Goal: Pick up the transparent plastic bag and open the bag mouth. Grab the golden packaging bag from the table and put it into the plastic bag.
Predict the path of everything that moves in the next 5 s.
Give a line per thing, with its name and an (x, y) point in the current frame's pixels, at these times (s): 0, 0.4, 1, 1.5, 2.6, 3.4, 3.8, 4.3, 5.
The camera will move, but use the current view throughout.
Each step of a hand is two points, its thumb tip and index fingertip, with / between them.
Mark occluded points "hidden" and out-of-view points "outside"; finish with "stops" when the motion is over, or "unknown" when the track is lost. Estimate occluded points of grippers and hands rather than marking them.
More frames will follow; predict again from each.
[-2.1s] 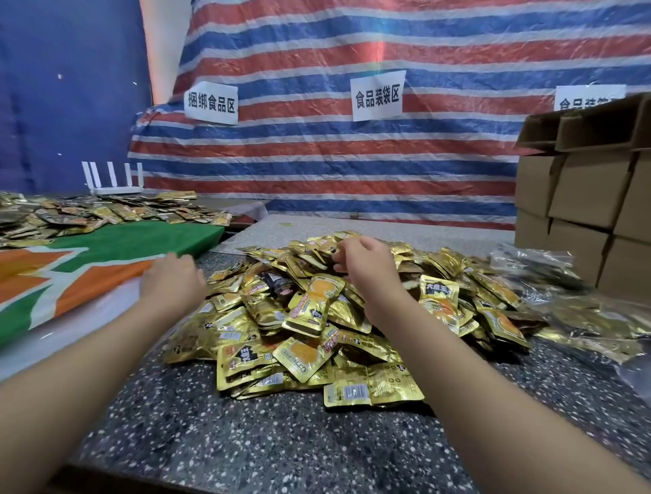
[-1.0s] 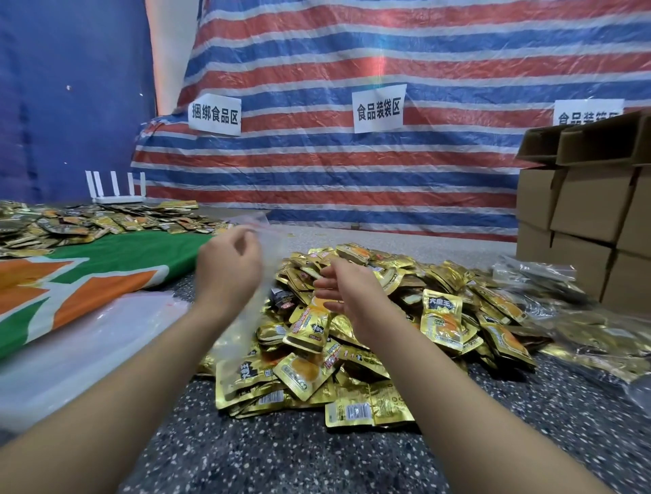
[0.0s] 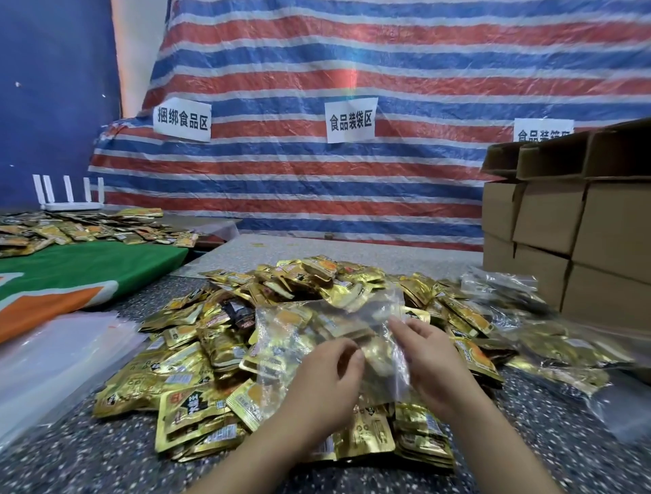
clear zip plastic bag: (328, 346) (318, 347) (314, 348) (310, 349) (338, 334) (328, 302) (274, 256) (287, 310) (308, 334)
golden snack packet bundle: hidden hidden hidden hidden hidden hidden hidden (326, 278) (347, 215)
left hand: (362, 348)/(369, 358) (374, 346)/(365, 359) (360, 341)/(362, 354) (370, 369)/(353, 375) (340, 332)/(350, 314) (300, 279)/(300, 308) (218, 218)/(221, 244) (260, 248)/(248, 263) (274, 287)/(262, 316)
right hand: (382, 321)/(375, 336) (367, 329)/(356, 340) (365, 340)/(357, 343) (356, 348)/(353, 359) (397, 336)/(405, 351) (415, 280)/(398, 317) (338, 271)/(339, 248) (317, 278)/(311, 264) (386, 198)/(369, 203)

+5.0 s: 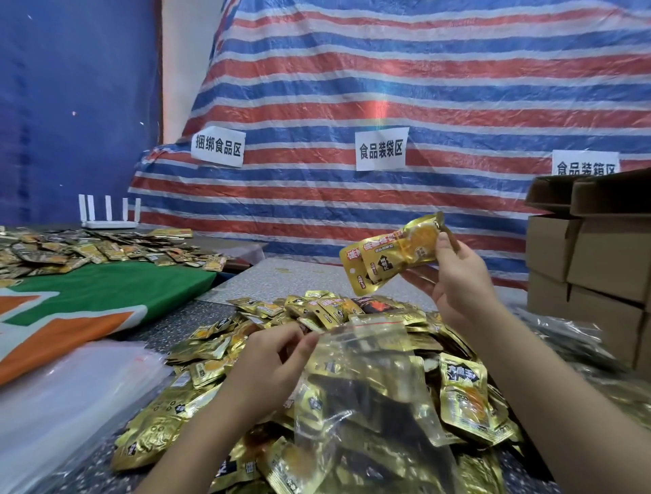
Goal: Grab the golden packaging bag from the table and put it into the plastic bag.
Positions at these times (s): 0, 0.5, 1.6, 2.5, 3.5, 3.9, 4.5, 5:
clear zip plastic bag: (371, 407) (382, 422) (349, 442) (351, 411) (347, 413) (348, 417) (346, 421) (351, 435)
golden snack packet bundle: (395, 253) (382, 292) (318, 463) (318, 450) (309, 455) (309, 456) (307, 462) (308, 472)
golden snack packet bundle: hidden hidden (385, 324) (385, 324) (376, 323) (379, 316) (383, 291) (380, 287)
left hand: (318, 334)/(301, 363) (333, 341)/(315, 368) (332, 340)/(316, 361) (326, 323)/(314, 340) (320, 335)/(312, 354) (322, 337)/(314, 356) (318, 334)/(309, 362) (316, 344)/(314, 362)
right hand: (439, 236)/(419, 241) (411, 243)/(397, 251) (345, 388)/(369, 409) (383, 285)/(386, 312) (377, 325)/(371, 311) (378, 308)/(378, 306) (385, 301)/(383, 299) (393, 275)/(375, 264)

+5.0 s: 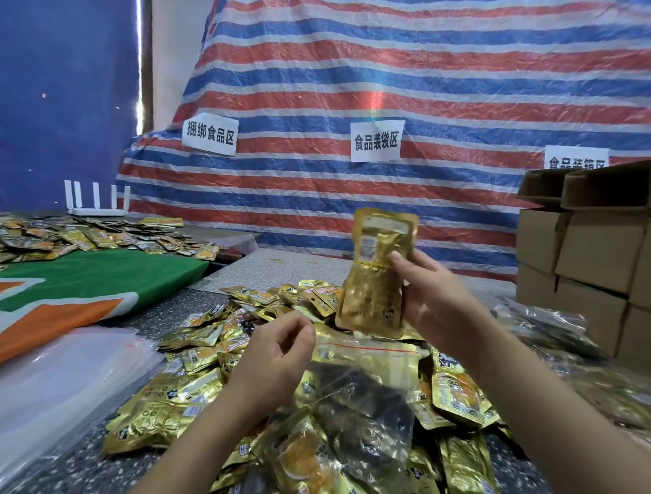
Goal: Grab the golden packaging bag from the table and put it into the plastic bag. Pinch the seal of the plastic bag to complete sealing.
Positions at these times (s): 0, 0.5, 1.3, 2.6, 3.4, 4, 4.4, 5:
clear zip plastic bag: (346, 418) (346, 422) (363, 425) (418, 397) (411, 408) (407, 405) (396, 404) (413, 407)
golden snack packet bundle: (303, 453) (305, 456) (322, 463) (420, 457) outside outside outside outside
golden snack packet bundle: (376, 273) (361, 295) (378, 378) (417, 385) (408, 434) (400, 442) (391, 438) (406, 454)
left hand: (311, 329)/(309, 347) (311, 323)/(309, 345) (317, 318)/(313, 347) (366, 298)/(379, 334) (361, 276)/(379, 311) (367, 277)/(385, 295) (368, 290)/(375, 303) (368, 282)/(387, 297)
right hand: (389, 261)/(371, 251) (372, 285)/(356, 270) (371, 355)/(357, 355) (398, 294)/(413, 292) (409, 313)/(432, 309) (374, 292)/(391, 298) (371, 295)/(376, 304) (368, 289)/(379, 299)

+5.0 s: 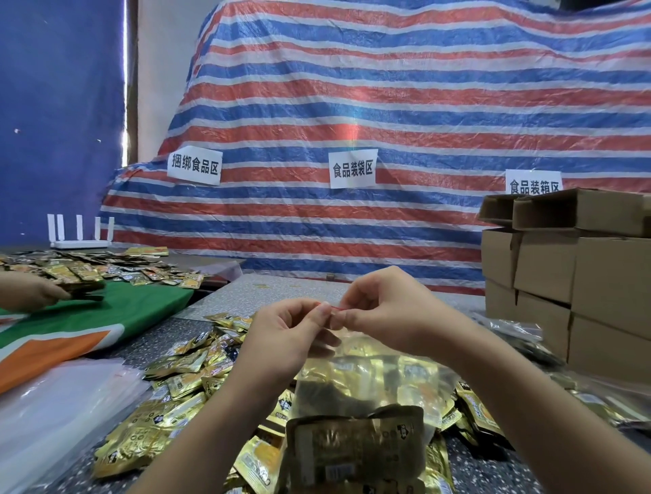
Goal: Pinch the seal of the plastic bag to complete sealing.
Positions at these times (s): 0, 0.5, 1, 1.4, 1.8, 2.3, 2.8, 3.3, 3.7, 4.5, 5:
clear zip plastic bag: (364, 409) (368, 415) (373, 416) (370, 413) (368, 415) (363, 408) (337, 400) (346, 406) (343, 406) (351, 403) (380, 403)
golden snack packet bundle: (361, 488) hidden hidden hidden hidden hidden (315, 481) (326, 484) (321, 484) (329, 481) (331, 466)
golden snack packet bundle: (356, 447) (359, 451) (363, 453) (361, 448) (359, 448) (356, 443) (333, 438) (340, 441) (335, 441) (345, 437) (361, 437)
left hand: (327, 306)/(342, 318) (334, 310)/(344, 316) (340, 306)/(346, 317) (336, 305)/(346, 314) (334, 301)/(344, 312) (340, 301)/(343, 306) (312, 286)/(322, 295) (313, 286)/(324, 299) (314, 287)/(325, 298) (347, 289)/(357, 301) (368, 291)/(371, 305)
right hand: (327, 312)/(337, 320) (331, 314)/(342, 319) (337, 309)/(344, 319) (337, 309)/(344, 320) (337, 306)/(338, 316) (341, 304)/(347, 318) (365, 314)/(377, 331) (400, 337)/(417, 353) (403, 336)/(431, 354) (385, 338)/(395, 344) (358, 340)/(383, 358)

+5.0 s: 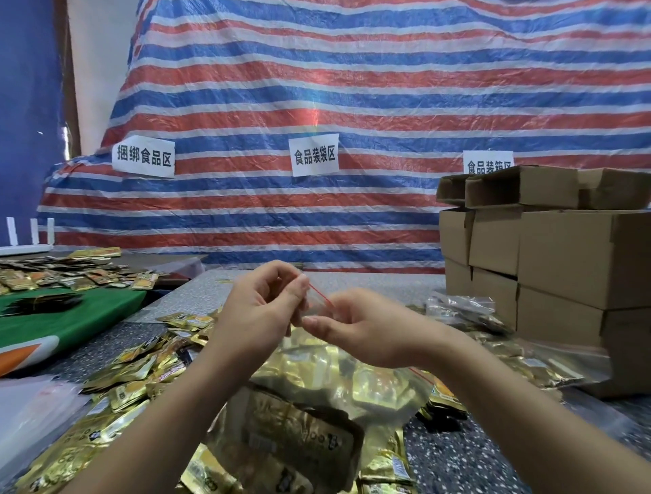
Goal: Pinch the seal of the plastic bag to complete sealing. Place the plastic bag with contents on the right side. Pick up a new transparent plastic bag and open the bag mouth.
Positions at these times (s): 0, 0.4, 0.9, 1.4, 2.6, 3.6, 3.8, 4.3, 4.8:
clear zip plastic bag: (310, 397) (325, 407) (456, 294) (471, 347) (417, 354) stops
golden snack packet bundle: (267, 469) (280, 452) hidden hidden hidden hidden hidden hidden hidden
golden snack packet bundle: (300, 433) (339, 441) (455, 300) hidden hidden hidden hidden hidden hidden
clear zip plastic bag: (31, 418) (31, 418) (31, 418) (31, 418) (31, 418) (109, 374) (184, 364) (254, 334) (281, 346)
left hand: (308, 278)/(310, 292) (342, 282)/(350, 287) (331, 323)/(336, 323) (342, 351)/(346, 357) (118, 341)/(99, 345) (206, 295)/(219, 312) (285, 303)/(302, 307) (343, 318)/(351, 311) (321, 305)/(309, 327)
right hand: (296, 330)/(324, 346) (339, 382)/(319, 379) (469, 267)/(463, 284) (409, 348)/(421, 342) (293, 356)/(300, 363) (288, 332)/(287, 343) (310, 301)/(288, 323) (340, 303)/(329, 316) (309, 321)/(302, 335)

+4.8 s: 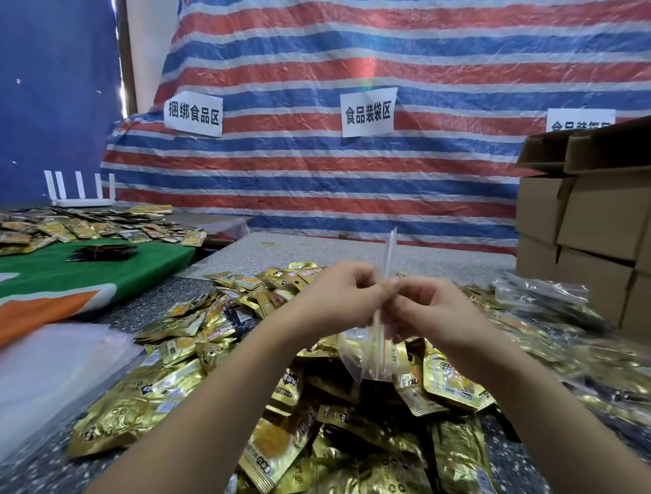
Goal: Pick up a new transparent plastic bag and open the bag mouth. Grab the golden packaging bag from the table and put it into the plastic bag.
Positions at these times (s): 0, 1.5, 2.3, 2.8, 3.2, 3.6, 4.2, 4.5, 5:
clear zip plastic bag: (368, 326) (429, 280) (317, 458) (298, 483) outside outside (350, 493) (353, 479) (327, 485)
golden snack packet bundle: (366, 426) (366, 426) (366, 426) (366, 426) (342, 474) (324, 469) (409, 287) (377, 318) (350, 378)
left hand: (397, 278)/(382, 302) (386, 233)/(368, 276) (313, 314)/(271, 375) (317, 343)/(274, 380) (312, 358)/(267, 385) (314, 364)/(266, 389) (324, 335)/(297, 371) (310, 312)/(291, 360) (296, 287)/(294, 347)
right hand: (382, 295)/(374, 311) (505, 227)/(480, 258) (348, 406)/(364, 388) (346, 425)/(351, 436) (341, 437)/(339, 447) outside/(331, 466) (396, 278)/(388, 263) (364, 311)/(356, 296) (342, 374)/(332, 354)

